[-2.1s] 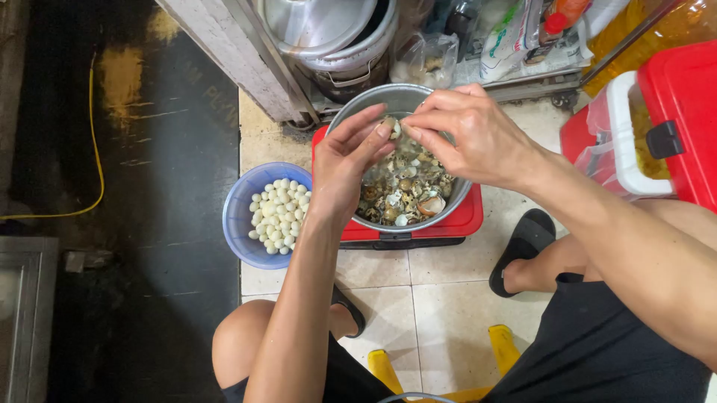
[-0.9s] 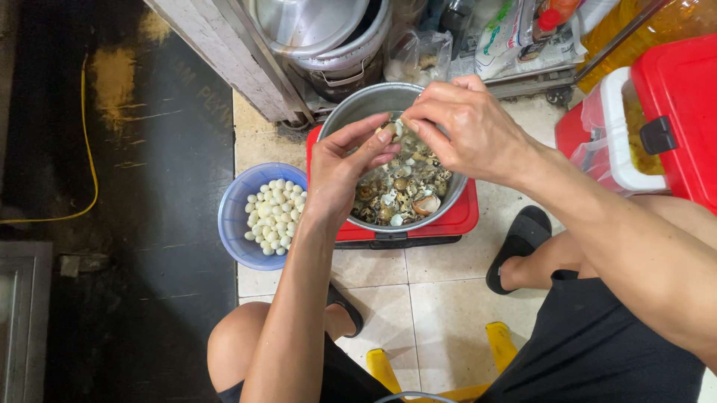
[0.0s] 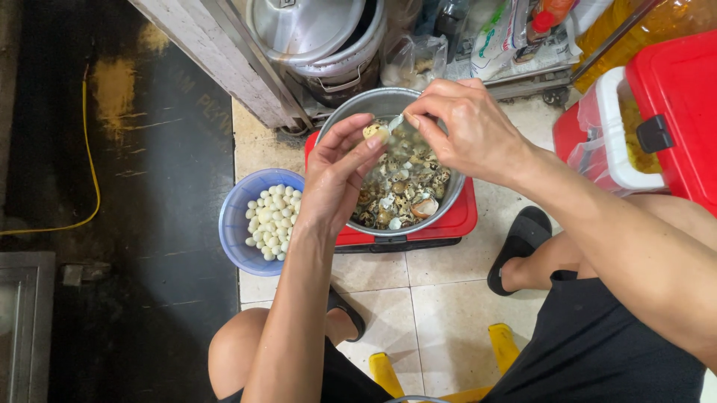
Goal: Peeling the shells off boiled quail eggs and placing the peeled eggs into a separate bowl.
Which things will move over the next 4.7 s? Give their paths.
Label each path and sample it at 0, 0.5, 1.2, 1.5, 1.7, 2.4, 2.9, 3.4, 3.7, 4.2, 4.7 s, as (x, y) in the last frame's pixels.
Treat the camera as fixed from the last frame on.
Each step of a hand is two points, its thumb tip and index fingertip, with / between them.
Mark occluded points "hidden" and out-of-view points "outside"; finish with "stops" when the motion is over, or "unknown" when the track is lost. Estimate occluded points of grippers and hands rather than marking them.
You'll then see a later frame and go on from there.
left hand: (371, 144)/(367, 117) (366, 134)/(370, 122) (385, 153)/(381, 145) (366, 129)/(386, 124) (382, 132)/(380, 110) (383, 134)/(372, 107) (386, 136)/(375, 123) (389, 139)/(377, 118) (385, 137)/(378, 117) (379, 137)/(370, 108) (387, 137)/(377, 121)
right hand: (416, 124)/(412, 117) (406, 132)/(404, 125) (410, 147)/(413, 142) (393, 125)/(386, 116) (395, 115)/(387, 110) (388, 125)/(386, 116) (390, 135)/(387, 124) (393, 132)/(390, 124) (393, 126)/(388, 120) (401, 119)/(395, 114) (379, 137)/(387, 124)

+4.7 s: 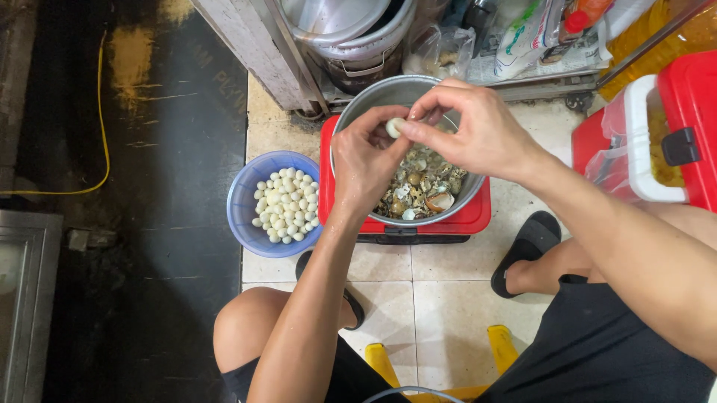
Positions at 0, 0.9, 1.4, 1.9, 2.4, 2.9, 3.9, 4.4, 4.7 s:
quail egg: (395, 128) (400, 117) (388, 114) (396, 125) (399, 132) (398, 129) (372, 111) (386, 122) (361, 113)
left hand: (413, 130)/(403, 113) (406, 135)/(406, 98) (403, 127)/(391, 94) (407, 130)/(401, 114) (413, 136)/(404, 122) (409, 134)/(404, 115) (386, 119)/(377, 91) (394, 131)/(391, 101) (363, 117)/(360, 97)
right hand: (408, 129)/(416, 117) (428, 117)/(432, 118) (424, 126)/(416, 112) (418, 129)/(416, 116) (423, 134)/(420, 127) (419, 132)/(418, 125) (435, 120)/(427, 118) (477, 69)/(458, 69) (484, 67)/(464, 68)

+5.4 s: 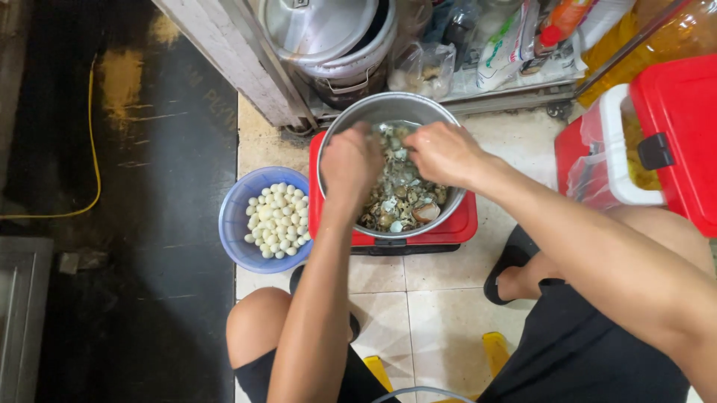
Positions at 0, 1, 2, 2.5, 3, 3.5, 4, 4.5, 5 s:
quail egg: hidden (412, 152) (393, 148) (388, 146) (391, 150) (391, 150) (394, 150) (392, 148) (397, 152)
left hand: (373, 137)/(367, 132) (419, 151)/(417, 145) (383, 123)/(396, 149) (379, 122)/(389, 149) (386, 123)/(390, 157) (386, 125)/(388, 158) (387, 127)/(387, 161) (386, 133)/(390, 152) (397, 136)/(389, 157)
right hand: (416, 156)/(409, 152) (413, 163)/(411, 143) (407, 148)/(403, 136) (410, 146)/(399, 133) (415, 151)/(405, 142) (415, 154)/(407, 144) (417, 148)/(411, 141) (424, 142)/(420, 134) (416, 154)/(415, 148)

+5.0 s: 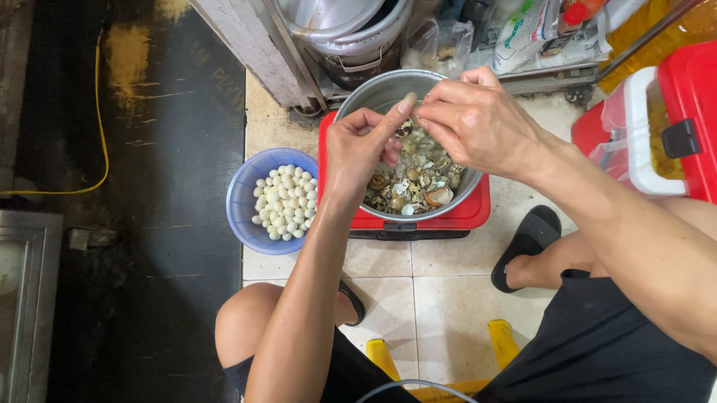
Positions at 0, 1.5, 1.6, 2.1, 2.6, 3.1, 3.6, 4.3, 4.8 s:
left hand: (404, 109)/(395, 132) (398, 113)/(399, 112) (398, 114)/(399, 111) (395, 121)/(402, 111) (388, 117)/(393, 109) (386, 120)/(393, 110) (385, 120)/(397, 111) (391, 129)/(397, 111) (385, 119)/(390, 108)
right hand: (423, 128)/(421, 122) (422, 124)/(421, 120) (422, 123)/(421, 118) (434, 110)/(429, 104) (420, 130)/(413, 118) (425, 122)/(420, 115) (426, 126)/(418, 117) (427, 117)/(424, 110) (420, 130)/(411, 120)

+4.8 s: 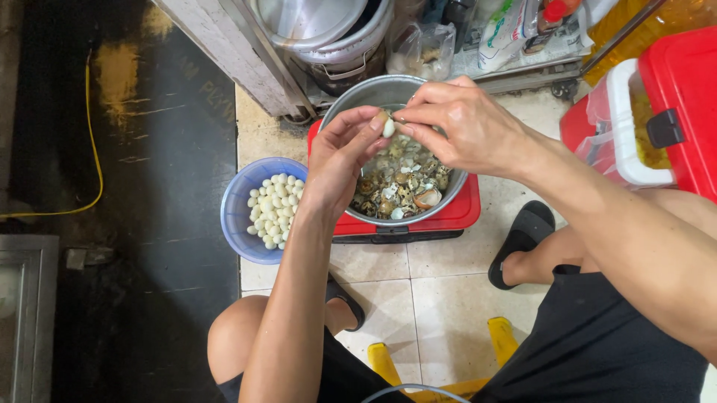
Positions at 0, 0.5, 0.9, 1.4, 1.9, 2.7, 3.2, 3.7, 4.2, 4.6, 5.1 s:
quail egg: (388, 127) (391, 129) (386, 127) (374, 127) (371, 124) (382, 132) (384, 136) (385, 139) (382, 134) (386, 135) (378, 135)
left hand: (374, 123)/(379, 113) (374, 126)/(381, 116) (376, 129)/(383, 110) (364, 120)/(373, 108) (388, 131)/(378, 106) (395, 135)/(385, 117) (397, 139)/(388, 119) (404, 141)/(391, 126) (397, 139)/(391, 116) stops
right hand: (408, 133)/(399, 123) (413, 128)/(407, 121) (416, 118)/(413, 112) (413, 114)/(412, 108) (406, 124)/(407, 115) (405, 139)/(400, 132) (407, 141)/(402, 135) (410, 135)/(409, 130) (407, 133)/(403, 124) (407, 135)/(408, 130) (408, 130)/(407, 124)

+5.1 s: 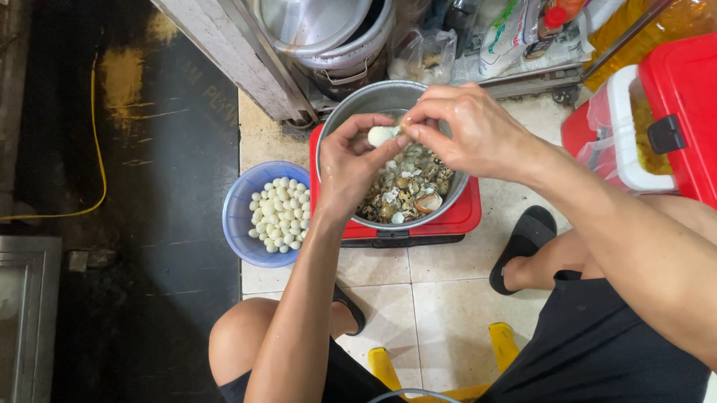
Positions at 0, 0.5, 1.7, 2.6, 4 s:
quail egg: (381, 137) (381, 133) (375, 124) (351, 124) hidden
left hand: (402, 143)/(391, 117) (399, 137)/(390, 110) (389, 134)/(380, 105) (339, 117)/(351, 104) (282, 189)/(266, 181)
right hand: (410, 131)/(410, 125) (406, 124)/(407, 116) (413, 114)/(420, 118) (443, 79)/(434, 85) (404, 156)/(403, 144)

